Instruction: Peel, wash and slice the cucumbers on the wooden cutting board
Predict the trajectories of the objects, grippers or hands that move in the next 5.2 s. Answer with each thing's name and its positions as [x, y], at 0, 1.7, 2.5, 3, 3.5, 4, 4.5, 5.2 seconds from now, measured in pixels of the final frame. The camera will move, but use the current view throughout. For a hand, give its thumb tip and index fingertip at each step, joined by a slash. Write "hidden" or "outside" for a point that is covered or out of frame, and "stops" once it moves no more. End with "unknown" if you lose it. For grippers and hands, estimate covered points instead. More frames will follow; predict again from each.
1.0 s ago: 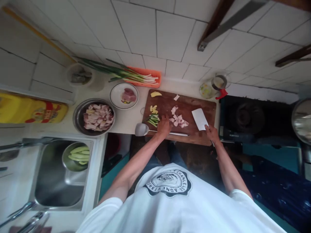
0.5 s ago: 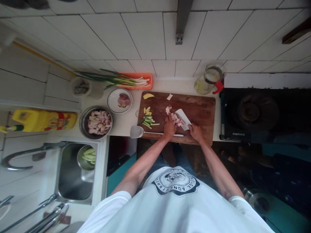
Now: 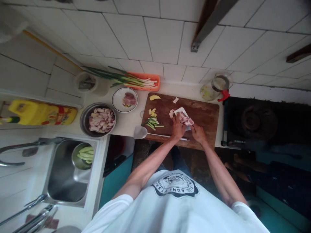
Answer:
steel cleaver: [186, 121] hidden [170, 114] [112, 117] [164, 125] [178, 128] [194, 120] [194, 118]
few raw meat scraps: [172, 113] [173, 113] [165, 109] [94, 123] hidden hidden hidden hidden
left hand: [184, 124]/[180, 112] [172, 120]/[170, 109] [167, 112]/[165, 105] [98, 123]/[97, 118] [106, 122]/[105, 116] [120, 126]/[119, 118] [157, 137]/[161, 136] [158, 142]/[160, 138]

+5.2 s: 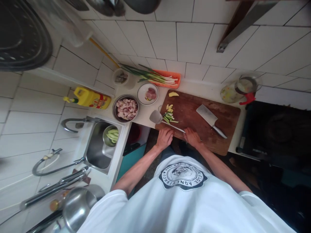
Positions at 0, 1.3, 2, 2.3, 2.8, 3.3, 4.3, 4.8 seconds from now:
steel cleaver: [209, 118] [209, 118] [210, 117] [215, 118] [181, 120] [174, 116] [172, 111] [171, 112]
long-handled metal spatula: [171, 126] [193, 112] [194, 115] stops
cut scallion pieces: [169, 118] [170, 109] [168, 108] [168, 108] [168, 108] [168, 107] stops
yellow ginger slices: [170, 108] hidden [167, 104] [168, 104] [169, 105] [169, 103] [168, 101] [166, 101]
left hand: [171, 135]/[173, 131] [175, 109]/[175, 104] [170, 111]/[162, 104] [169, 110]/[159, 103] [173, 112]/[167, 100] [174, 111]/[172, 101] [172, 108]/[172, 103] [172, 110]/[172, 104]
right hand: [184, 134]/[184, 132] [200, 127]/[202, 125] [214, 129]/[215, 122] [214, 128]/[216, 129] [180, 123]/[181, 126] [172, 119]/[173, 122] [170, 118]/[170, 120] [169, 119]/[170, 121]

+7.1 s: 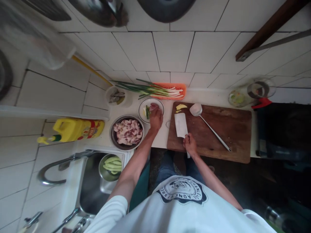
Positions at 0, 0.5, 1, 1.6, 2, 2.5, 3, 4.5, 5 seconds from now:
steel cleaver: [182, 128] [193, 136] [190, 134] [174, 126] [182, 126] [224, 115] stops
long-handled metal spatula: [210, 127] [210, 127] [210, 127] [210, 127] [210, 127] [208, 125] [200, 125] [231, 136] [255, 146]
yellow ginger chunk: [181, 106] [179, 104] [173, 97] hidden hidden hidden hidden hidden hidden
left hand: [162, 113]/[163, 112] [177, 107]/[177, 102] [177, 102]/[178, 103] [165, 114]/[167, 113] [152, 116]/[152, 113] [192, 110]/[191, 108] [180, 118]/[176, 119] [196, 145]/[193, 143] unknown
right hand: [185, 135]/[185, 138] [196, 143]/[195, 145] [193, 140]/[192, 143] [177, 133]/[177, 135] [187, 136]/[186, 136] [230, 129]/[227, 122] [230, 131]/[227, 125] [279, 145]/[260, 127] [260, 146]/[240, 132]

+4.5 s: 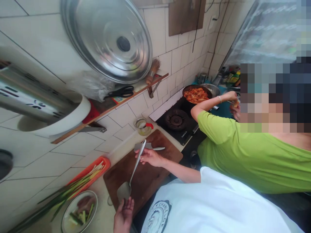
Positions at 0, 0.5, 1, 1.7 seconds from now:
long-handled metal spatula: [135, 170] [118, 181] [89, 197] [90, 193]
right hand: [139, 160]/[136, 154] [113, 182]/[109, 180] [84, 205]/[86, 199] [90, 201]/[93, 193]

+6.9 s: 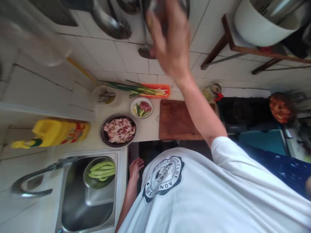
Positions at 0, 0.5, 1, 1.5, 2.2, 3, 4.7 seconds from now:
steel cleaver: hidden [200, 109] [209, 118] [216, 132] [214, 127] [212, 121] [199, 113]
left hand: [139, 160]/[140, 159] [158, 137]/[157, 136] [156, 119]/[156, 117] [155, 127]/[154, 126] [163, 143]/[161, 138] [171, 140]/[168, 135] [170, 141]/[168, 136]

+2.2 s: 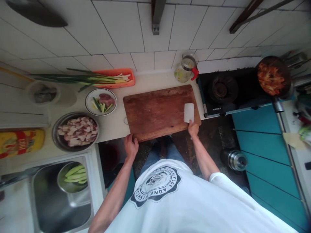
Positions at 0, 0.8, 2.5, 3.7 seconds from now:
steel cleaver: [194, 111] [191, 105] [176, 98] [182, 108]
left hand: [135, 138]/[132, 134] [143, 134]/[141, 128] stops

